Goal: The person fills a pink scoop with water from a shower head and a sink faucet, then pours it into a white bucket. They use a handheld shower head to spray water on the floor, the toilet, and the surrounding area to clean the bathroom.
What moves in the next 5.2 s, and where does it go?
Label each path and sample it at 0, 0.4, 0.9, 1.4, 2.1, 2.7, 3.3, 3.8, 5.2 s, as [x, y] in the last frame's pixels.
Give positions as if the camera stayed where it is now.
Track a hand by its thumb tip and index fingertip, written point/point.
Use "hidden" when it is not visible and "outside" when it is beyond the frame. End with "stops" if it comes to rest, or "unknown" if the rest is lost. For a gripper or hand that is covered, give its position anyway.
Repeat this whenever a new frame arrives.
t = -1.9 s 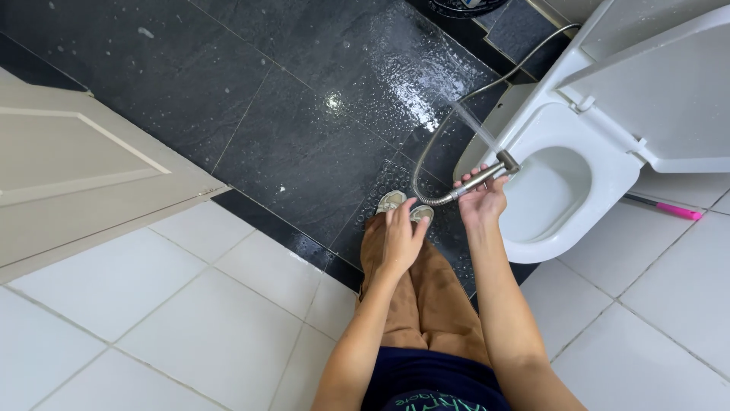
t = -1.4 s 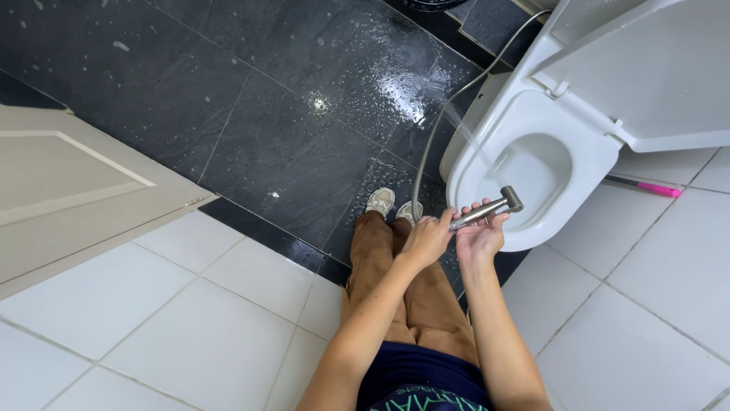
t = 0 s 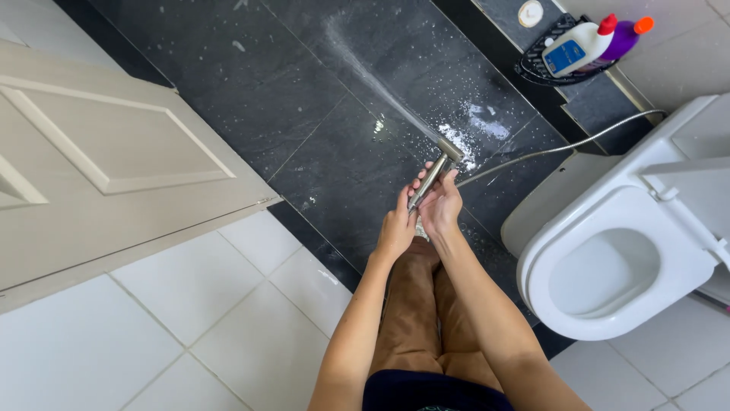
metal handheld spray head with hose: [435, 172] [422, 212] [388, 268] [364, 235] [388, 260] [366, 237] [375, 256] [384, 271] [405, 287]
left hand: [415, 210]/[408, 184] [438, 242]/[417, 206] [416, 271]/[411, 264] [385, 241]/[373, 229] [416, 266]/[406, 253] [434, 287]/[423, 275] [429, 292]/[417, 279] [424, 290]/[411, 281] [413, 310]/[416, 304]
right hand: [460, 170]/[430, 166] [436, 204]/[416, 206] [386, 273]/[383, 260] [369, 242]/[364, 231] [391, 271]/[386, 254] [372, 246]/[363, 229] [382, 264]/[371, 248] [391, 274]/[380, 261] [413, 294]/[402, 279]

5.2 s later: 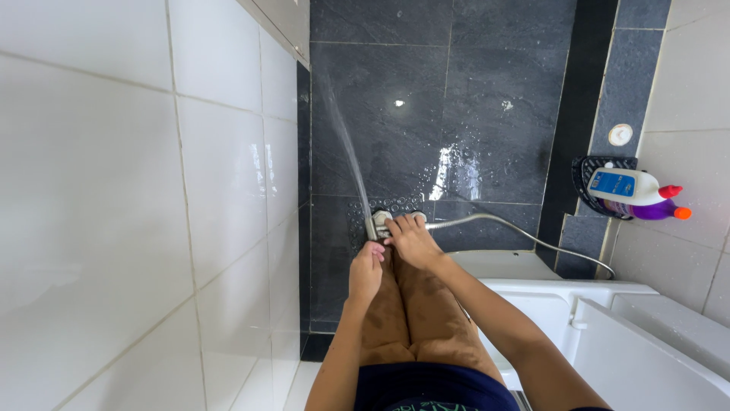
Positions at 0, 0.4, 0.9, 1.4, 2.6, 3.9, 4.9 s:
metal handheld spray head with hose: [384, 229] [412, 195] [418, 194] [423, 156] [449, 163] [473, 200] [443, 234]
left hand: [374, 252]/[380, 249] [375, 253]/[381, 250] [380, 250]/[387, 248] [379, 252]/[386, 249] [385, 249]/[392, 247] [386, 251]/[392, 247] [379, 265]/[386, 263]
right hand: [387, 240]/[388, 221] [412, 206]/[417, 189] [418, 205]/[424, 186] [422, 168]/[429, 148] [446, 171]/[458, 155] [467, 202]/[479, 196] [442, 232]/[446, 230]

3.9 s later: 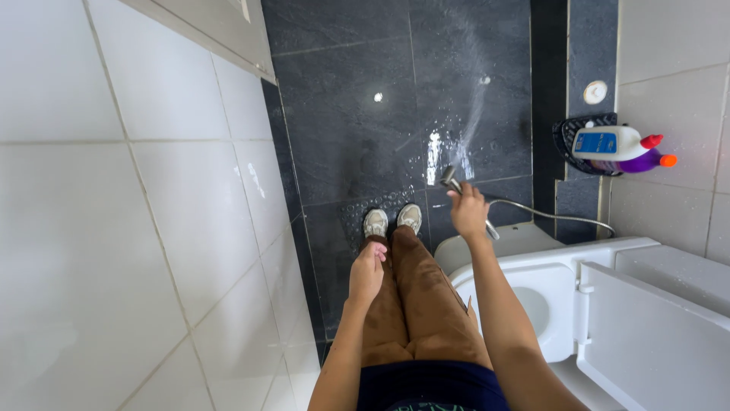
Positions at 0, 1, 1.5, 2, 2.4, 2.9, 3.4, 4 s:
metal handheld spray head with hose: [456, 187] [436, 225] [431, 224] [431, 223] [412, 230] [413, 230] [423, 237] [438, 240]
left hand: [377, 255]/[382, 250] [374, 270]/[380, 266] [381, 265]/[388, 263] [381, 268]/[388, 264] [383, 270]/[390, 266] [411, 234]/[411, 241] [421, 244]/[418, 249] [400, 254]/[400, 256]
right hand: [451, 190]/[462, 183] [434, 224]/[438, 220] [428, 227]/[434, 221] [428, 225]/[434, 221] [411, 236]/[415, 226] [421, 245]/[417, 224] [430, 249]/[427, 232] [431, 248]/[438, 234]

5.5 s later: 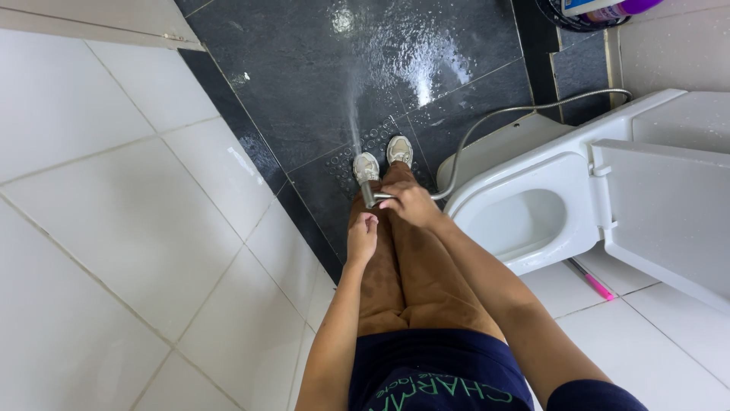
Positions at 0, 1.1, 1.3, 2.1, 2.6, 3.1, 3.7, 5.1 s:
metal handheld spray head with hose: [381, 196] [454, 148] [473, 130] [352, 198] [421, 149] [441, 92] [348, 215] [318, 186]
left hand: [374, 218]/[374, 218] [360, 232]/[359, 234] [360, 230]/[359, 233] [365, 231]/[364, 233] [363, 230]/[363, 232] [363, 231]/[364, 233] [367, 232]/[366, 233] [367, 238]/[368, 239]
right hand: [379, 206]/[382, 191] [443, 150]/[453, 146] [462, 131]/[474, 127] [352, 204]/[351, 187] [418, 153]/[422, 141] [436, 97]/[444, 86] [348, 225]/[345, 209] [315, 191]/[311, 181]

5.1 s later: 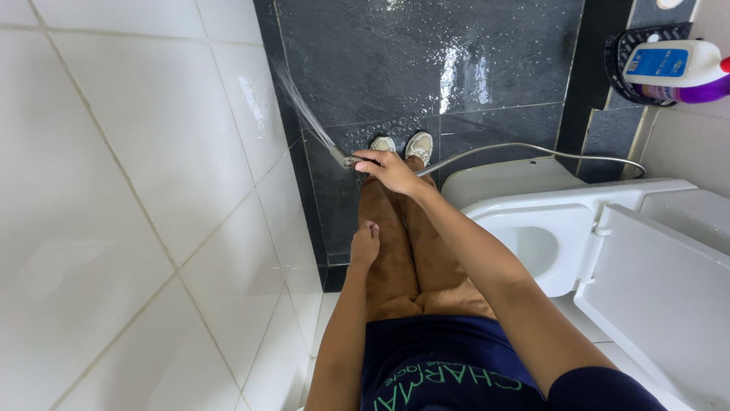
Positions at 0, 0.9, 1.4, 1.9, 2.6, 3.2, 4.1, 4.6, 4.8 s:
metal handheld spray head with hose: [358, 161] [525, 149] [605, 232] [633, 178] outside [728, 70] outside [712, 84] [699, 115]
left hand: [376, 226]/[375, 226] [499, 168]/[493, 150] [582, 225]/[571, 217] [595, 192]/[594, 179] [690, 67]/[702, 31] [672, 86]/[682, 61] [689, 43]/[709, 11] [661, 90]/[678, 67] [654, 114]/[672, 95]
right hand: [356, 165]/[351, 154] [518, 156]/[512, 148] [609, 237]/[602, 225] [646, 185]/[635, 170] outside outside outside [722, 98]/[727, 70] [704, 128]/[707, 105]

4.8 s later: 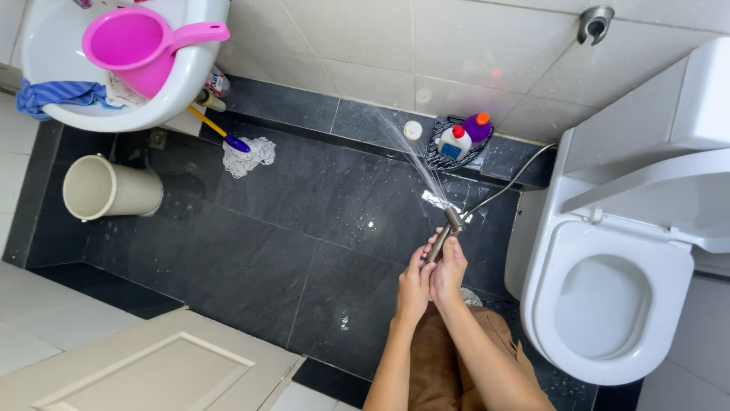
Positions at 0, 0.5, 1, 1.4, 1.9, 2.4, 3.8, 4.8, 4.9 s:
metal handheld spray head with hose: [444, 235] [385, 218] [454, 238] [449, 255] [441, 292] [542, 283] [386, 399] outside outside
left hand: [431, 263]/[425, 247] [385, 248]/[374, 232] [450, 271]/[444, 255] [459, 287]/[449, 272] [469, 317]/[438, 291] [554, 315]/[535, 282] [408, 384]/[390, 384] [399, 380]/[391, 378] [387, 384]/[377, 381]
right hand: [452, 237]/[438, 230] [391, 217]/[376, 212] [458, 241]/[446, 236] [451, 261]/[440, 256] [444, 298]/[439, 289] [542, 282]/[535, 285] outside/[376, 407] outside outside

